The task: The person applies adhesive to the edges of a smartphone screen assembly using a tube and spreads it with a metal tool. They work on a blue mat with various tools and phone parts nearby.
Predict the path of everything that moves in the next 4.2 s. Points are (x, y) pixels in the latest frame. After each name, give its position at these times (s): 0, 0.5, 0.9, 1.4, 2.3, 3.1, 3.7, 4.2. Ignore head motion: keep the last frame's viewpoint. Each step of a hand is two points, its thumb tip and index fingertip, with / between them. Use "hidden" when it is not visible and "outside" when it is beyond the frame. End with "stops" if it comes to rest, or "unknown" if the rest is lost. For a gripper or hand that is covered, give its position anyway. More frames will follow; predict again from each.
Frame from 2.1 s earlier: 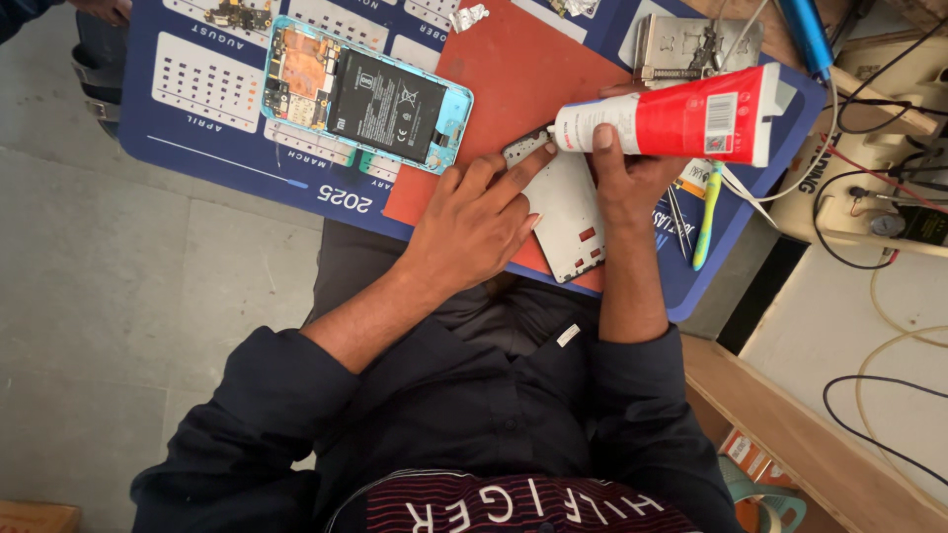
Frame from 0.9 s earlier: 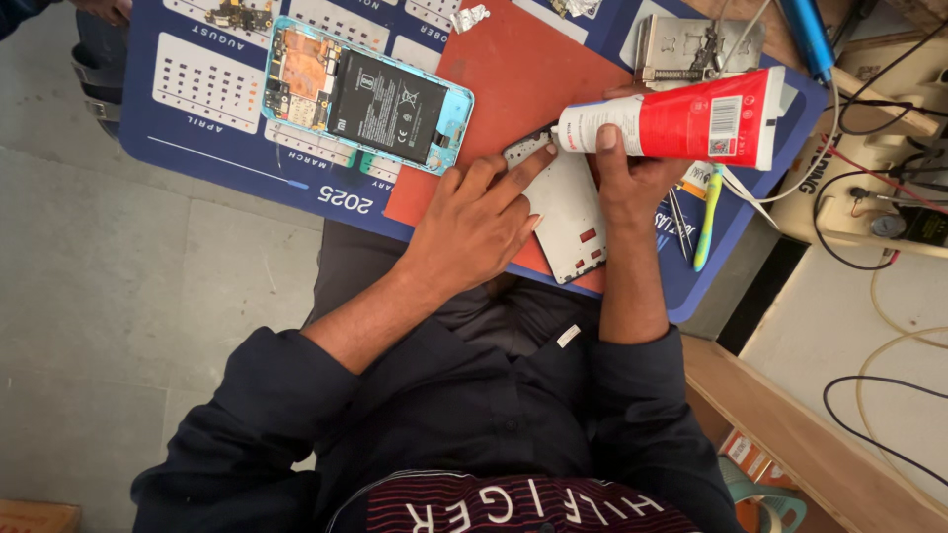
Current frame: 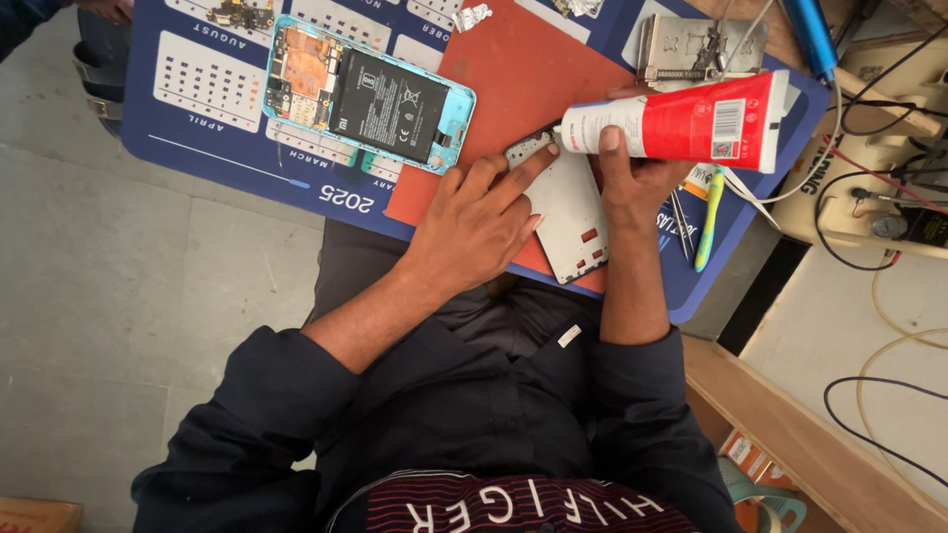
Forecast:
red and white adhesive tube: (674, 123) (691, 125) (740, 196) (637, 233) (636, 229) (636, 228) (634, 225) (619, 228)
small white tube cap: hidden hidden (508, 192) (498, 173) (498, 183) (499, 181) (497, 184) (507, 188)
left hand: (532, 222)/(508, 218) (535, 222)/(510, 218) (522, 202)/(516, 188) (506, 177)/(511, 157) (507, 187)/(512, 165) (508, 187)/(512, 165) (506, 182)/(516, 165) (512, 194)/(522, 178)
right hand: (605, 114)/(635, 85) (628, 107)/(668, 72) (749, 200)/(722, 135) (599, 212)/(609, 158) (597, 220)/(602, 168) (596, 217)/(602, 168) (590, 213)/(602, 168) (562, 212)/(582, 171)

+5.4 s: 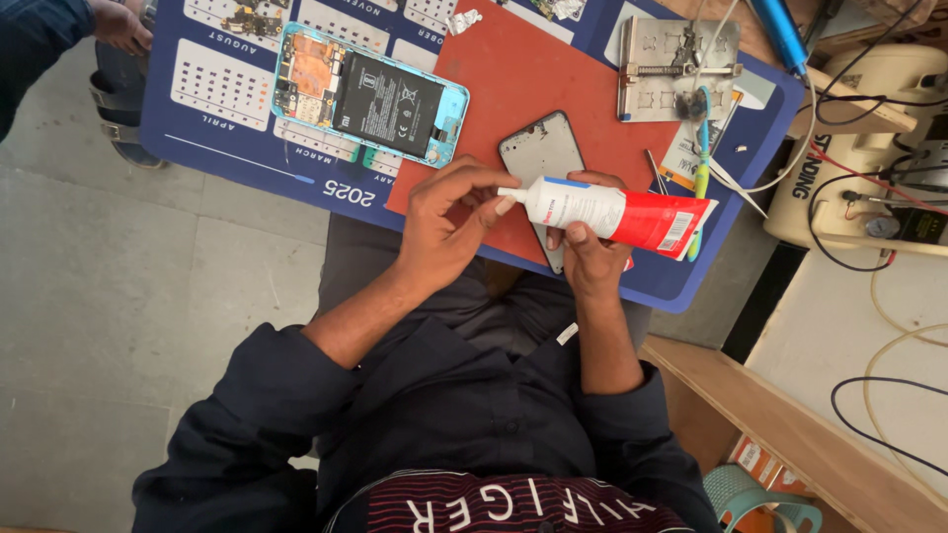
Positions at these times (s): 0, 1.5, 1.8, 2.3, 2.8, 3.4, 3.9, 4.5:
red and white adhesive tube: (618, 215) (607, 87) stops
small white tube cap: (510, 194) (613, 188) (613, 188) hidden hidden hidden hidden hidden
metal tweezers: (656, 175) (656, 175) (662, 190) (660, 231) (594, 201) (589, 199) stops
left hand: (505, 199)/(512, 185) (521, 229)/(489, 138) (522, 235)/(488, 146) (525, 236)/(499, 150) (527, 243)/(499, 158) stops
right hand: (574, 225)/(580, 175) (706, 132)/(717, 109) (653, 203)/(666, 198) (617, 195)/(630, 155) (560, 188)/(574, 185) (556, 188)/(567, 179) stops

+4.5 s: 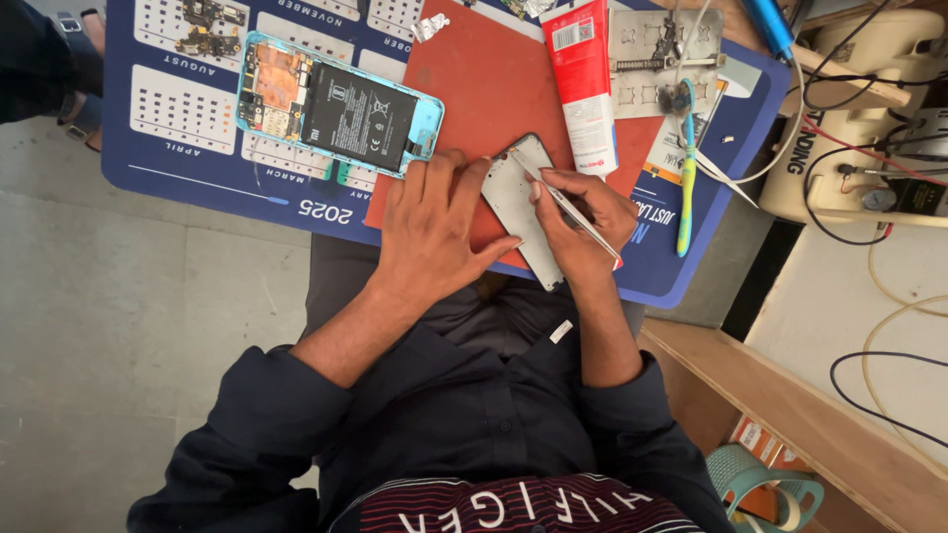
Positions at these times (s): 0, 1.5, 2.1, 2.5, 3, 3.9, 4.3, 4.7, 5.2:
left hand: (517, 243)/(482, 158) (517, 242)/(499, 163) stops

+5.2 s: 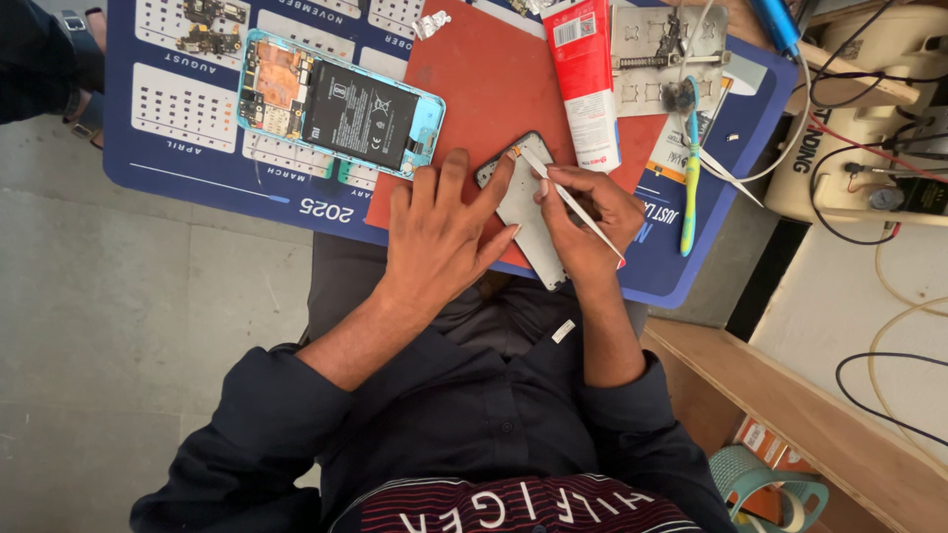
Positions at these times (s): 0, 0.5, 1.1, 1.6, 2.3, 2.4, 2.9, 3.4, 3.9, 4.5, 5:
metal tweezers: (572, 204) (571, 204) (570, 203) (567, 201) (579, 197) (584, 194) (670, 174) (668, 214) (573, 213) (573, 207) (570, 205)
right hand: (544, 181)/(551, 171) (545, 183)/(551, 173) (544, 183)/(550, 172) (542, 182)/(548, 171) (548, 177)/(558, 162) (557, 181)/(566, 159) (626, 187)/(621, 171) (626, 199)/(617, 161) (542, 185)/(556, 184) stops

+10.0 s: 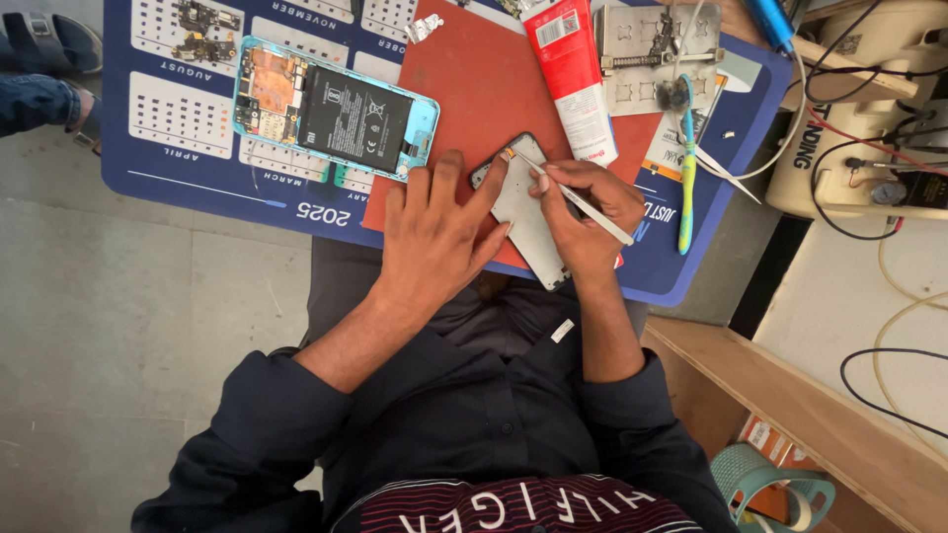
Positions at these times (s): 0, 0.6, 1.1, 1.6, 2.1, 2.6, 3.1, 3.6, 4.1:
metal tweezers: (575, 198) (576, 200) (575, 203) (577, 204) (576, 203) (586, 201) (587, 198) (597, 204) (595, 205)
left hand: (504, 225)/(498, 160) (505, 225)/(498, 159) (505, 227)/(499, 160) (503, 227)/(495, 173) (504, 228)/(497, 169) (508, 225)/(508, 153) (507, 223)/(511, 149) (504, 228)/(523, 165) (501, 223)/(493, 199)
right hand: (542, 175)/(550, 170) (547, 177)/(553, 175) (547, 178)/(554, 181) (548, 180)/(552, 179) (548, 181)/(555, 178) (559, 175)/(565, 176) (561, 173)/(567, 172) stops

